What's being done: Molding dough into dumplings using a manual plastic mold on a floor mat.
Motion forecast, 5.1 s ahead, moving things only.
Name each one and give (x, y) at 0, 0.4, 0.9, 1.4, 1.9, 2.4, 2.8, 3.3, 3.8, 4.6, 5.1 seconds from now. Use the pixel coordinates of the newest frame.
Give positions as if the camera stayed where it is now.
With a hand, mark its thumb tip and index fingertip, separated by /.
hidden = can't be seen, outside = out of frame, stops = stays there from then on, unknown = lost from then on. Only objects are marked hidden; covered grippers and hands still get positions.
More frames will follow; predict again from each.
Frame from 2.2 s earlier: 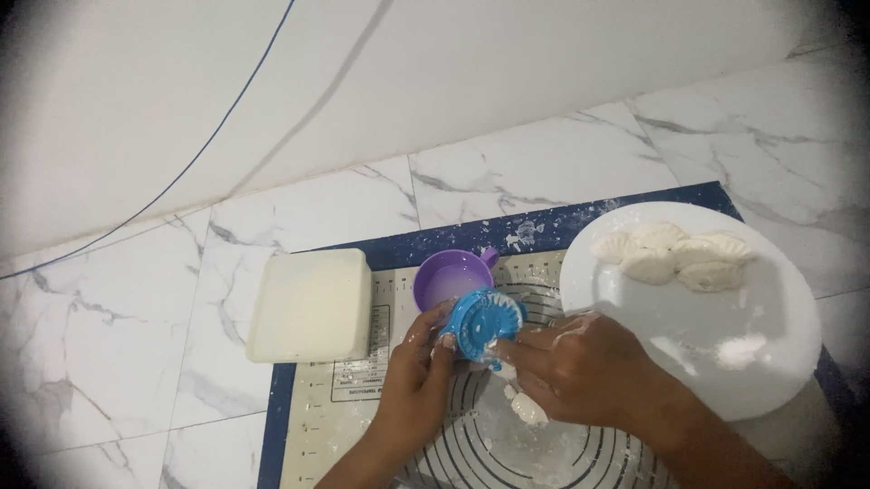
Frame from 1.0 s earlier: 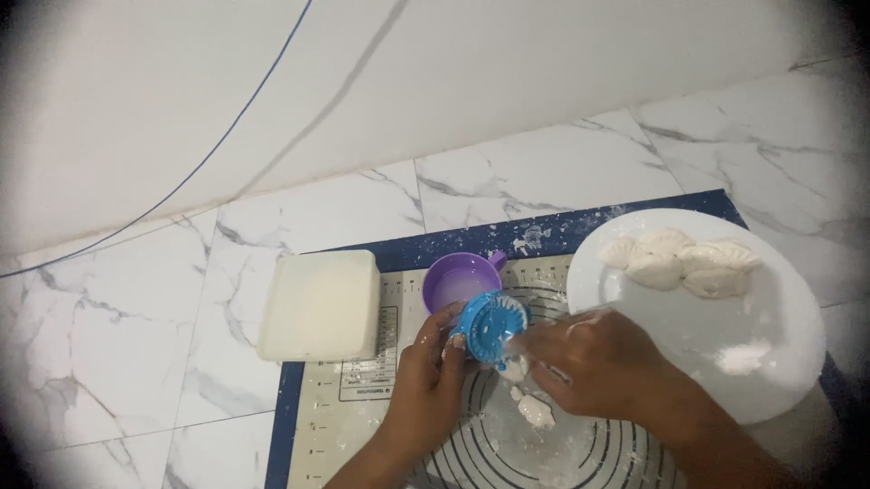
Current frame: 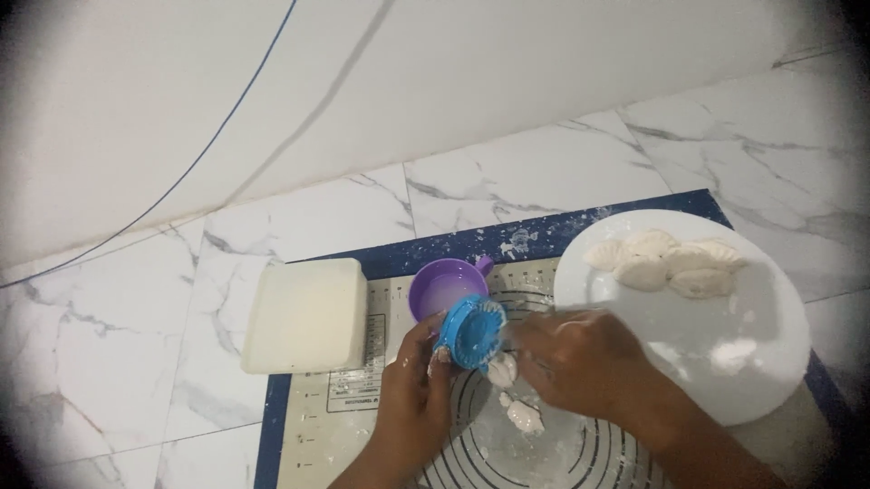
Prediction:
blue plastic dumpling mold: (472, 333) (461, 334) (450, 353) (429, 341) (430, 347) (447, 359) (466, 373) (478, 396) (475, 373) (460, 356) (470, 361)
small clear plastic piece: (508, 330) (506, 320) (495, 328) (487, 348) (485, 350) (486, 353) (488, 350) (478, 364) (492, 338) (484, 354) (489, 349)
left hand: (446, 355)/(450, 317) (424, 358)/(436, 317) (451, 363)/(451, 344) (424, 335)/(422, 329) (430, 349)/(419, 353) (444, 353)/(442, 354) (463, 373)/(470, 340) (477, 394)/(484, 360) (478, 384)/(474, 360) (460, 374)/(462, 337) (473, 384)/(472, 345)
right hand: (526, 346)/(508, 324) (520, 340)/(513, 313) (515, 346)/(505, 315) (504, 365)/(499, 333) (494, 375)/(496, 343) (505, 373)/(503, 363) (512, 372)/(496, 345) (510, 381)/(491, 363) (509, 359)/(502, 342) (502, 357)/(495, 346) (506, 364)/(495, 345)

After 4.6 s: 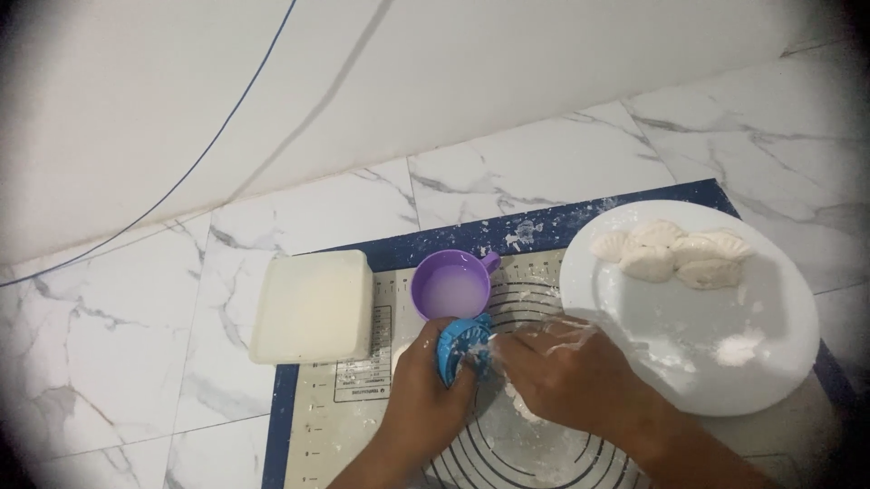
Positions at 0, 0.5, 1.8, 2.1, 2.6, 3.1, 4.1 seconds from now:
left hand: (465, 369)/(467, 331) (479, 378)/(477, 339) (491, 388)/(481, 346) (468, 379)/(470, 335) (480, 381)/(470, 334) (469, 375)/(466, 332) (441, 337)/(460, 326)
right hand: (507, 352)/(500, 340) (512, 358)/(500, 339) (509, 354)/(498, 334) (511, 366)/(496, 354) (506, 357)/(499, 347) (514, 334)/(509, 331) (504, 349)/(499, 327)

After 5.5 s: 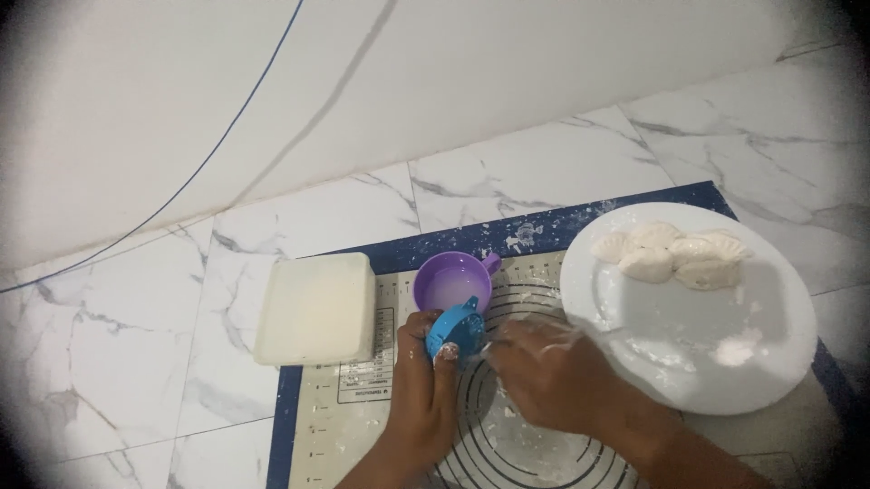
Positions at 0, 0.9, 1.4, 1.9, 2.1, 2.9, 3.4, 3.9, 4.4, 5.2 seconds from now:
blue plastic dumpling mold: (457, 333) (452, 333) (455, 334) (460, 335) (460, 337) (460, 338) (461, 339) (459, 342) (473, 353) (464, 352)
small clear plastic piece: (485, 350) (494, 343) (492, 347) (494, 352) (494, 353) (491, 363) (492, 367) (518, 346) (510, 364) (515, 374)
left hand: (446, 348)/(448, 321) (439, 343)/(444, 327) (442, 343)/(449, 331) (448, 342)/(456, 334) (447, 344)/(455, 332) (446, 345)/(453, 333) (447, 343)/(454, 334) (468, 349)/(450, 333) (508, 390)/(463, 339) (493, 385)/(456, 325)
right hand: (500, 366)/(494, 350) (518, 348)/(512, 340) (515, 359)/(506, 347) (518, 362)/(507, 352) (518, 363)/(509, 351) (510, 377)/(503, 363) (505, 383)/(492, 362) (525, 357)/(521, 332) (531, 368)/(505, 352) (537, 377)/(518, 370)

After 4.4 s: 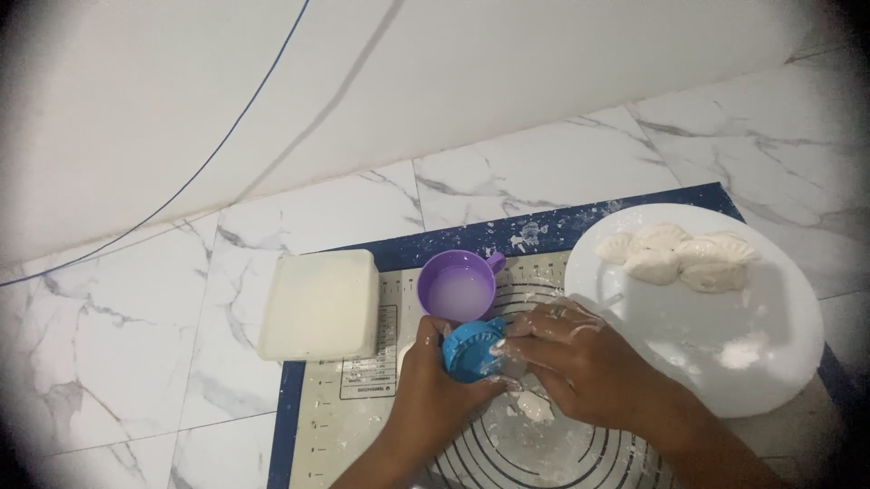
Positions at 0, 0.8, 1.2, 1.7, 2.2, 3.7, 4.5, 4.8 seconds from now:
blue plastic dumpling mold: (474, 350) (465, 349) (447, 342) (428, 379) (376, 412) (333, 400) stops
small clear plastic piece: (511, 361) (516, 371) (513, 367) (530, 387) (543, 403) hidden hidden hidden
small lump of dough: (506, 362) (506, 362) (506, 362) (506, 362) (506, 362) hidden (488, 372) (506, 360)
ragged scrap of dough: (534, 406) (534, 406) (534, 406) (534, 406) (534, 406) (513, 373) hidden hidden
left hand: (509, 387)/(464, 336) (494, 382)/(457, 323) (473, 360)/(433, 323) (437, 384)/(434, 349) (376, 400)/(354, 388) (422, 279)/(413, 275) (421, 282)/(410, 280) (419, 283)/(407, 281)
right hand: (531, 366)/(506, 350) (538, 374)/(519, 367) (557, 384)/(537, 364) (543, 402)/(542, 361) (569, 410)/(554, 395) (512, 394)/(513, 375) (485, 392)/(488, 343) (481, 390)/(486, 357)

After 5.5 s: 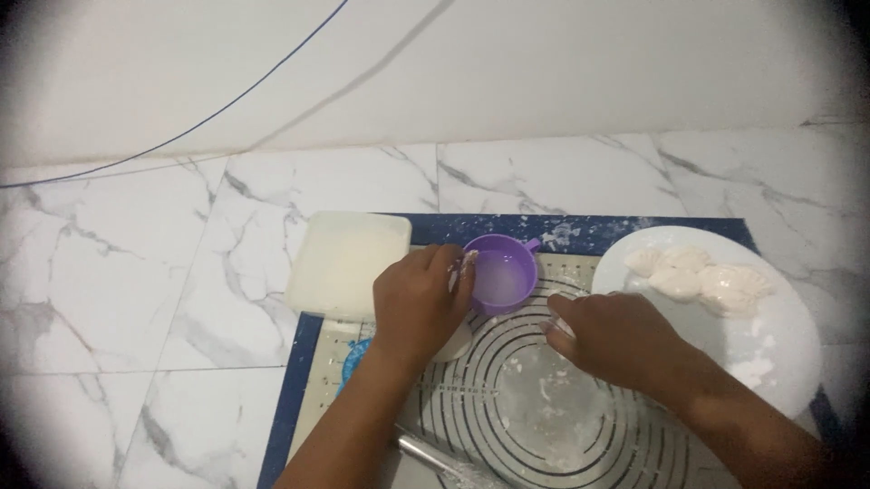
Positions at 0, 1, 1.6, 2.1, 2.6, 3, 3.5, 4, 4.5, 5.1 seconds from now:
small lump of dough: (563, 323) (564, 335) (560, 351) (556, 363) (569, 337) (556, 356) (545, 334) (552, 372) (537, 360) (491, 375)
right hand: (554, 328)/(562, 313) (553, 342)/(560, 343) (588, 374)/(568, 351) (558, 370)/(548, 362) (570, 350)/(560, 331) (561, 378)/(545, 339) (558, 351)/(551, 318) (575, 389)/(556, 367) (544, 370)/(527, 350) (498, 382)/(492, 366)

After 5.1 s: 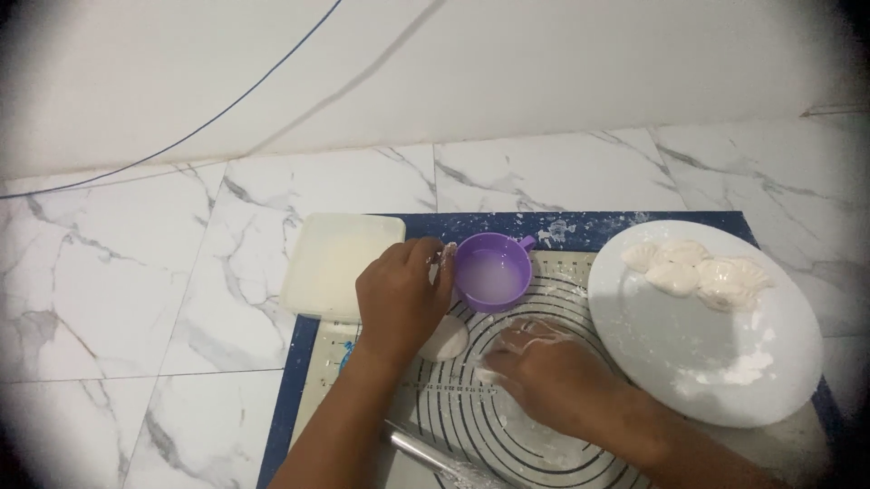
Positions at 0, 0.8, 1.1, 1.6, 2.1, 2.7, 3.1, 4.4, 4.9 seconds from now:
small lump of dough: (488, 374) (443, 347) hidden hidden hidden hidden hidden hidden hidden
large ball of dough: (444, 338) (439, 338) (443, 351) (506, 341) (504, 353) (499, 390) (486, 392) (500, 397) (500, 397)
left hand: (444, 249)/(436, 247) (430, 241)/(424, 242) (428, 240)/(422, 241) (423, 236)/(418, 239) (424, 237)/(417, 243) (425, 238)/(418, 243) (427, 241)/(420, 245) (421, 260)/(423, 262) (411, 269)/(417, 260)
right hand: (495, 380)/(489, 364) (459, 380)/(453, 331) (443, 363)/(437, 325) (507, 374)/(503, 320) (507, 382)/(505, 338) (496, 418)/(482, 358) (470, 390)/(477, 372) (735, 240)/(735, 244) (756, 275)/(725, 259)

